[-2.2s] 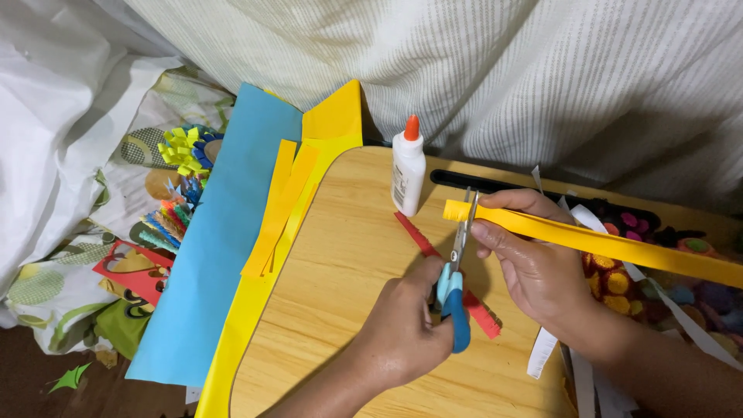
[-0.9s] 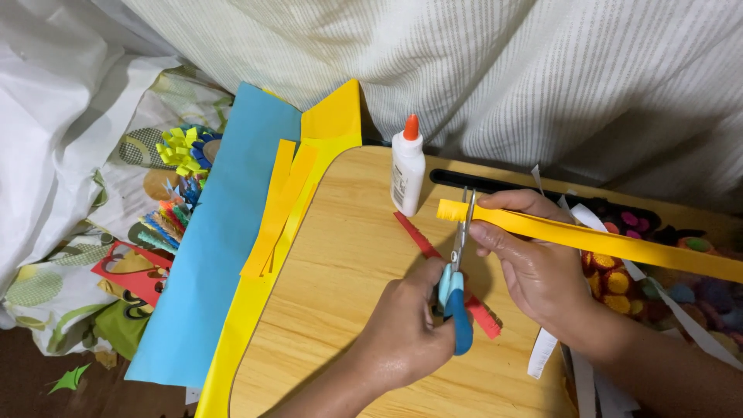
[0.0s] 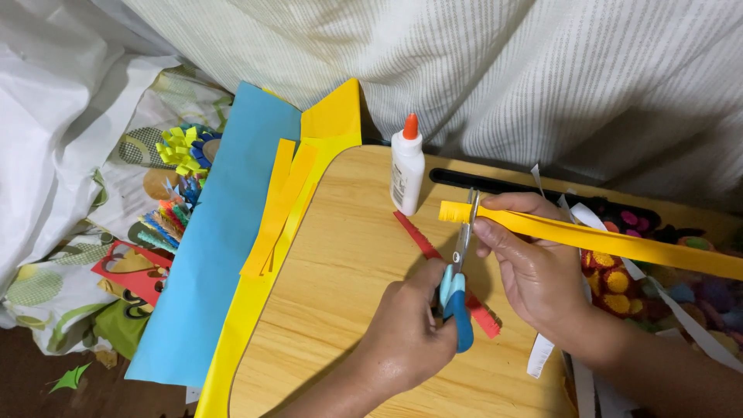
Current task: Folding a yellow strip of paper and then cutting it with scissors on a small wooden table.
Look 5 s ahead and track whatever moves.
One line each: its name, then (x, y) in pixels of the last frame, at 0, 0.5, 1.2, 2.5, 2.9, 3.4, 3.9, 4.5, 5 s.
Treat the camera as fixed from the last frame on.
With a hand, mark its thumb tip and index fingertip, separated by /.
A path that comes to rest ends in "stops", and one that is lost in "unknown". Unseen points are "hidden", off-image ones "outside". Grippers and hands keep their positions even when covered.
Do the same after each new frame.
blue-handled scissors: (455, 271) (454, 273) (455, 270) (434, 297) (433, 296) (430, 302) stops
long folded yellow paper strip: (591, 239) (588, 238) (590, 237) (575, 224) (570, 214) (563, 198) (562, 191) (567, 188) (561, 172)
left hand: (453, 316)/(450, 304) (454, 319)/(455, 306) (454, 315)/(450, 307) (407, 332)/(415, 282) (422, 306)/(425, 280) (423, 261)/(425, 258) (425, 263)/(426, 270) (427, 264)/(426, 271) (431, 265)/(434, 269)
right hand: (479, 228)/(486, 209) (477, 230)/(486, 209) (477, 227)/(485, 207) (465, 232)/(460, 217) (464, 229)/(454, 218) (444, 255)/(434, 245) (434, 286)/(428, 250) (433, 282)/(424, 246) (437, 275)/(424, 245)

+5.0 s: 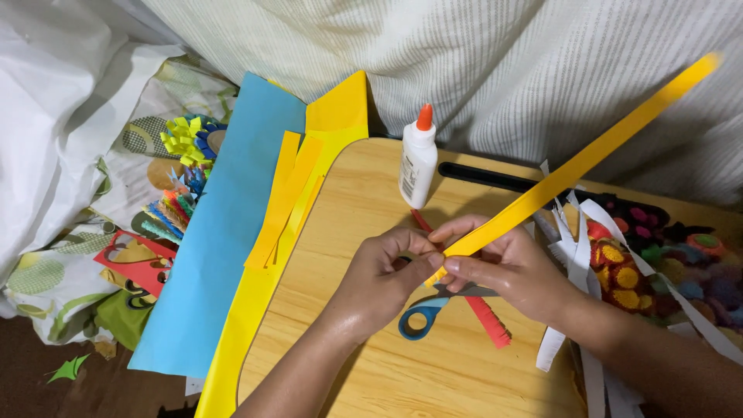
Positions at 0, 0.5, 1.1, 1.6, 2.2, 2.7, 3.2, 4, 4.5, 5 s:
blue-handled scissors: (441, 296) (441, 296) (441, 296) (441, 296) (441, 296) (441, 296) (446, 292) (440, 253) (468, 258) (464, 264)
long folded yellow paper strip: (577, 167) (581, 178) (584, 173) (586, 186) (587, 178) (589, 185) (599, 210) (615, 202) (636, 203) (610, 230)
left hand: (442, 260)/(444, 263) (439, 263)/(442, 268) (444, 260)/(444, 266) (436, 263)/(439, 266) (438, 259)/(442, 261) (437, 262)/(440, 266) (430, 300)/(414, 292) (410, 286)/(405, 279) (464, 302)/(460, 259) (467, 313)/(464, 282)
right hand: (447, 269)/(434, 239) (444, 283)/(433, 244) (446, 274)/(432, 239) (439, 284)/(429, 245) (443, 281)/(431, 240) (446, 287)/(433, 239) (483, 213)/(476, 201) (518, 187)/(521, 174) (548, 173)/(557, 161) (511, 209)/(511, 197)

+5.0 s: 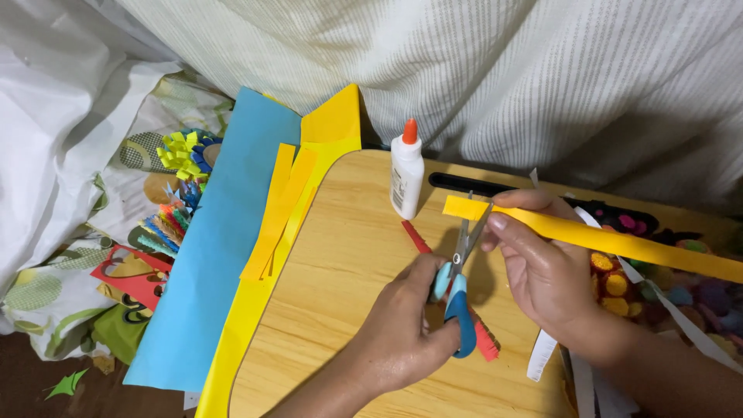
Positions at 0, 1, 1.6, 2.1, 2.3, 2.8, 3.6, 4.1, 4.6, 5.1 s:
long folded yellow paper strip: (594, 238) (581, 250) (582, 252) (584, 253) (584, 252) (583, 250) stops
left hand: (457, 322)/(454, 291) (454, 325)/(459, 292) (448, 325)/(455, 292) (449, 327)/(450, 305) (451, 326)/(450, 305) (450, 326)/(450, 305) (445, 325)/(446, 307) (447, 326)/(446, 311) (450, 329)/(447, 313) (461, 332)/(463, 304)
right hand: (498, 218)/(497, 207) (480, 237)/(484, 222) (482, 235)/(487, 222) (479, 236)/(482, 220) stops

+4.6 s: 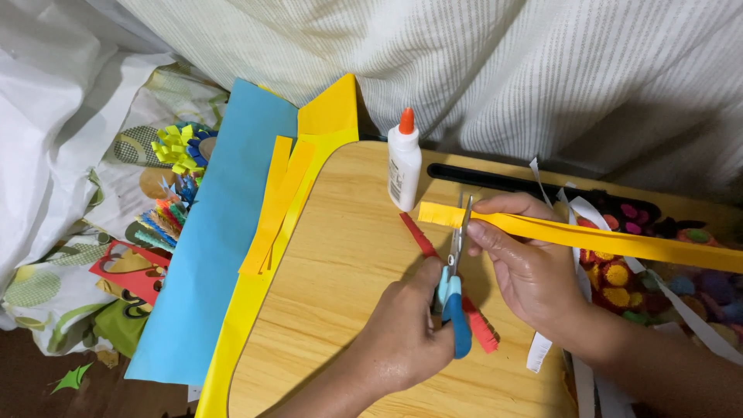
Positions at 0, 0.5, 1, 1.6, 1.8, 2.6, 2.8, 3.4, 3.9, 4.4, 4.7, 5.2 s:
left hand: (449, 321)/(446, 305) (460, 324)/(462, 296) (453, 325)/(460, 299) (445, 320)/(452, 301) (452, 324)/(458, 300) (454, 324)/(459, 300) (447, 320)/(453, 302) (445, 320)/(444, 305) (447, 321)/(446, 300) (451, 324)/(450, 303) (447, 320)/(443, 304) (456, 325)/(459, 298)

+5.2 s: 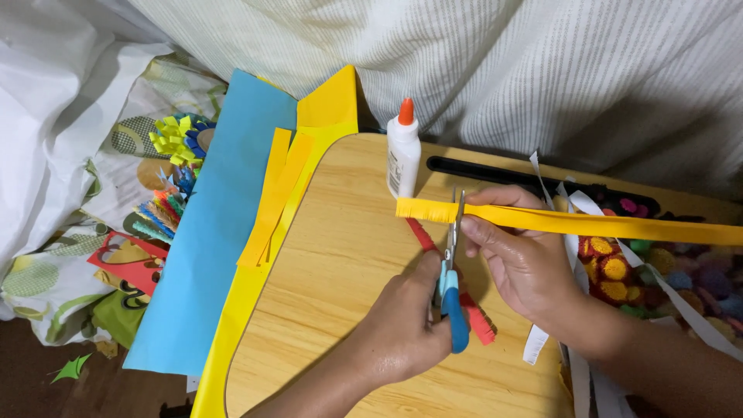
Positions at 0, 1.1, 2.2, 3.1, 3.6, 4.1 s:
left hand: (453, 317)/(456, 290) (445, 315)/(445, 297) (439, 309)/(445, 294) (450, 315)/(455, 290) stops

